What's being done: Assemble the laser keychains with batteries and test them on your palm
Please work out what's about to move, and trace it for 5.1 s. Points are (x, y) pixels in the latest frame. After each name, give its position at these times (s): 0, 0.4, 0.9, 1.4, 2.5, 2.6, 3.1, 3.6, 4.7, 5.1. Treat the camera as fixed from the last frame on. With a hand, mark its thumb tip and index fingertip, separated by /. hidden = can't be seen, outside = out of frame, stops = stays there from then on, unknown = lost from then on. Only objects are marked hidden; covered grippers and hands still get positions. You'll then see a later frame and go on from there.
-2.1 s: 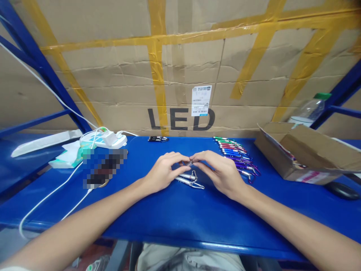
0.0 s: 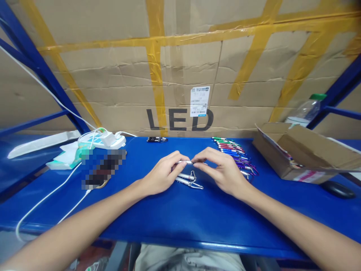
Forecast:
silver laser keychain: (186, 162) (187, 164) (187, 166) (187, 167) (189, 163) (189, 163) (190, 165) (191, 163) (182, 165) (181, 169)
silver carabiner clip: (193, 162) (194, 165) (194, 166) (193, 170) (193, 161) (193, 162) (194, 162) (195, 161) (195, 164) (194, 170)
left hand: (188, 162)/(192, 164) (191, 161)/(190, 173) (191, 160)/(188, 177) (189, 170)/(188, 170) (189, 165)/(190, 163) (190, 166)/(191, 164) (191, 168)/(191, 166) (191, 167)/(192, 165) (186, 166)/(186, 165) (188, 180)/(189, 166)
right hand: (196, 163)/(193, 164) (197, 167)/(195, 165) (200, 173)/(192, 174) (191, 170)/(197, 166) (195, 163)/(189, 164) (194, 165)/(188, 166) (196, 166)/(191, 166) (197, 164)/(191, 166) (199, 165)/(192, 164) (200, 171)/(193, 173)

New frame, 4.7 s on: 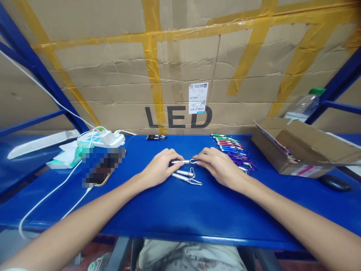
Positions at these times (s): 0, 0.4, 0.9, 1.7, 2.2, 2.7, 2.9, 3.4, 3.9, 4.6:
silver laser keychain: (180, 162) (179, 166) (185, 168) (180, 165) (177, 167) (182, 168) stops
silver laser keychain: (185, 173) (185, 173) (185, 173) (179, 173) (176, 172) (179, 173) stops
silver laser keychain: (180, 177) (180, 177) (180, 177) (180, 177) (182, 177) (183, 176) (180, 175) (183, 175) (189, 162) (189, 167)
silver carabiner clip: (193, 161) (193, 167) (194, 167) (197, 169) hidden hidden hidden hidden hidden hidden
left hand: (185, 163)/(185, 162) (187, 177)/(188, 163) (187, 177)/(188, 166) (184, 165)/(182, 165) (183, 179)/(183, 168) (190, 179)/(187, 168) (190, 181)/(184, 167) (184, 180)/(184, 165) (165, 134)/(177, 142) (154, 130)/(178, 139)
right hand: (197, 162)/(191, 161) (199, 167)/(192, 170) (195, 170)/(195, 175) (199, 162)/(199, 169) (191, 175)/(189, 173) (191, 171)/(189, 171) (188, 174)/(188, 174) (189, 174)/(190, 176) (193, 167)/(190, 166) (194, 171)/(194, 174)

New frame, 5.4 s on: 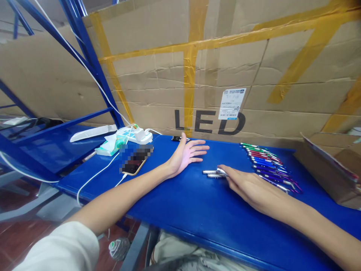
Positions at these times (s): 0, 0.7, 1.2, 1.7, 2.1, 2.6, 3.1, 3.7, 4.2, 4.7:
silver laser keychain: (214, 175) (214, 175) (214, 175) (214, 175) (214, 175) (214, 175) (214, 175) (214, 175) (224, 173) (224, 172)
silver laser keychain: (222, 172) (224, 173) (223, 174) (223, 173) (224, 174) (223, 177) (224, 176) (226, 197) stops
right hand: (226, 179)/(216, 173) (225, 179)/(219, 178) (226, 180)/(220, 181) (227, 181)/(218, 178) (226, 180)/(218, 179) (225, 183)/(219, 183) (226, 182)/(220, 182) (222, 184)/(222, 188) (223, 177)/(223, 177) (225, 177)/(216, 173)

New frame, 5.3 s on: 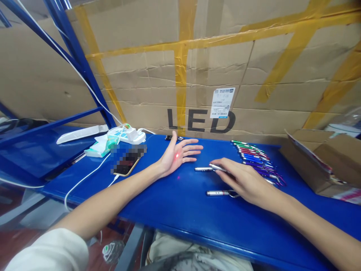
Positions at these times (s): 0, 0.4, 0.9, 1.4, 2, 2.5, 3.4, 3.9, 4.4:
silver laser keychain: (203, 169) (203, 169) (203, 169) (203, 169) (203, 169) (203, 169) (216, 168) (218, 166) (214, 169)
silver laser keychain: (217, 167) (213, 169) (213, 168) (211, 173) (213, 172) (212, 182) stops
right hand: (217, 173)/(210, 168) (221, 177)/(205, 160) (220, 176)/(203, 162) (216, 178)/(206, 176) (217, 176)/(207, 172) (215, 176)/(202, 169) (216, 172)/(212, 172) (218, 171)/(214, 170) (217, 174)/(210, 171)

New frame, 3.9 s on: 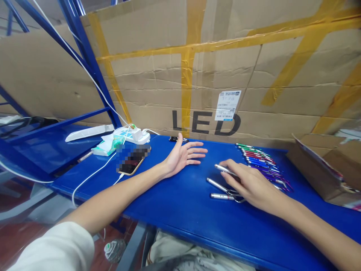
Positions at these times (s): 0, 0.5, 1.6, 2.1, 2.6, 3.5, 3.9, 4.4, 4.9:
silver laser keychain: (223, 169) (219, 171) (220, 172) (220, 181) (230, 187) (266, 182) hidden hidden hidden
silver laser keychain: (216, 184) (216, 184) (216, 184) (216, 185) (225, 190) (259, 182) hidden hidden hidden
silver laser keychain: (220, 196) (220, 196) (220, 196) (216, 197) (228, 194) (270, 191) hidden hidden hidden
black laser keychain: (174, 141) (174, 141) (174, 141) (174, 141) (174, 141) (174, 141) (177, 143) (180, 145) (182, 147)
black laser keychain: (175, 139) (175, 139) (175, 139) (175, 139) (175, 139) (175, 139) (178, 141) (182, 143) (184, 144)
black laser keychain: (175, 138) (175, 138) (175, 138) (175, 138) (175, 138) (175, 138) (179, 140) (182, 142) (185, 143)
left hand: (182, 132)/(205, 144) (182, 131)/(205, 144) (183, 131)/(206, 144) (188, 134)/(204, 147) (193, 136)/(204, 148) (187, 136)/(192, 142) (185, 146)/(181, 137) (180, 143)/(179, 136) (185, 147)/(185, 144)
right hand: (222, 174)/(218, 172) (222, 177)/(214, 174) (221, 177)/(215, 178) (214, 195)/(212, 181) (225, 194)/(231, 192) (267, 184)/(271, 184) (250, 175)/(256, 177) (219, 178)/(224, 182) (221, 175)/(223, 177)

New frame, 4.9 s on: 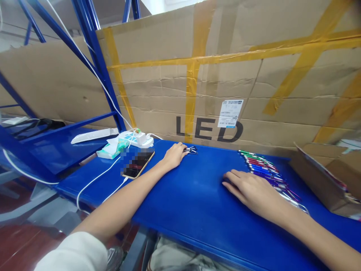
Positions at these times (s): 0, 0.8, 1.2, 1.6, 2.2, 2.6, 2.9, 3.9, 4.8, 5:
black laser keychain: (187, 152) (208, 176) (216, 183) (224, 174) (223, 177) (225, 177) (225, 178) (224, 178) (262, 203) (265, 202)
black laser keychain: (188, 150) (207, 173) (211, 175) stops
black laser keychain: (188, 148) (207, 171) (211, 172) stops
left hand: (188, 152)/(189, 150) (211, 183)/(212, 168) (208, 159)/(208, 157) (205, 150)/(205, 153) (187, 137)/(206, 148) (186, 137)/(208, 148) (188, 137)/(206, 148) (186, 136)/(206, 147) (191, 139)/(205, 150) (192, 139)/(204, 150)
right hand: (225, 182)/(227, 184) (219, 184)/(212, 180) (219, 184)/(219, 185) (224, 176)/(219, 178) (223, 181)/(220, 185) (226, 181)/(222, 185) (225, 182)/(221, 185) (226, 183)/(221, 186) (273, 210)/(279, 208) (249, 188)/(257, 192)

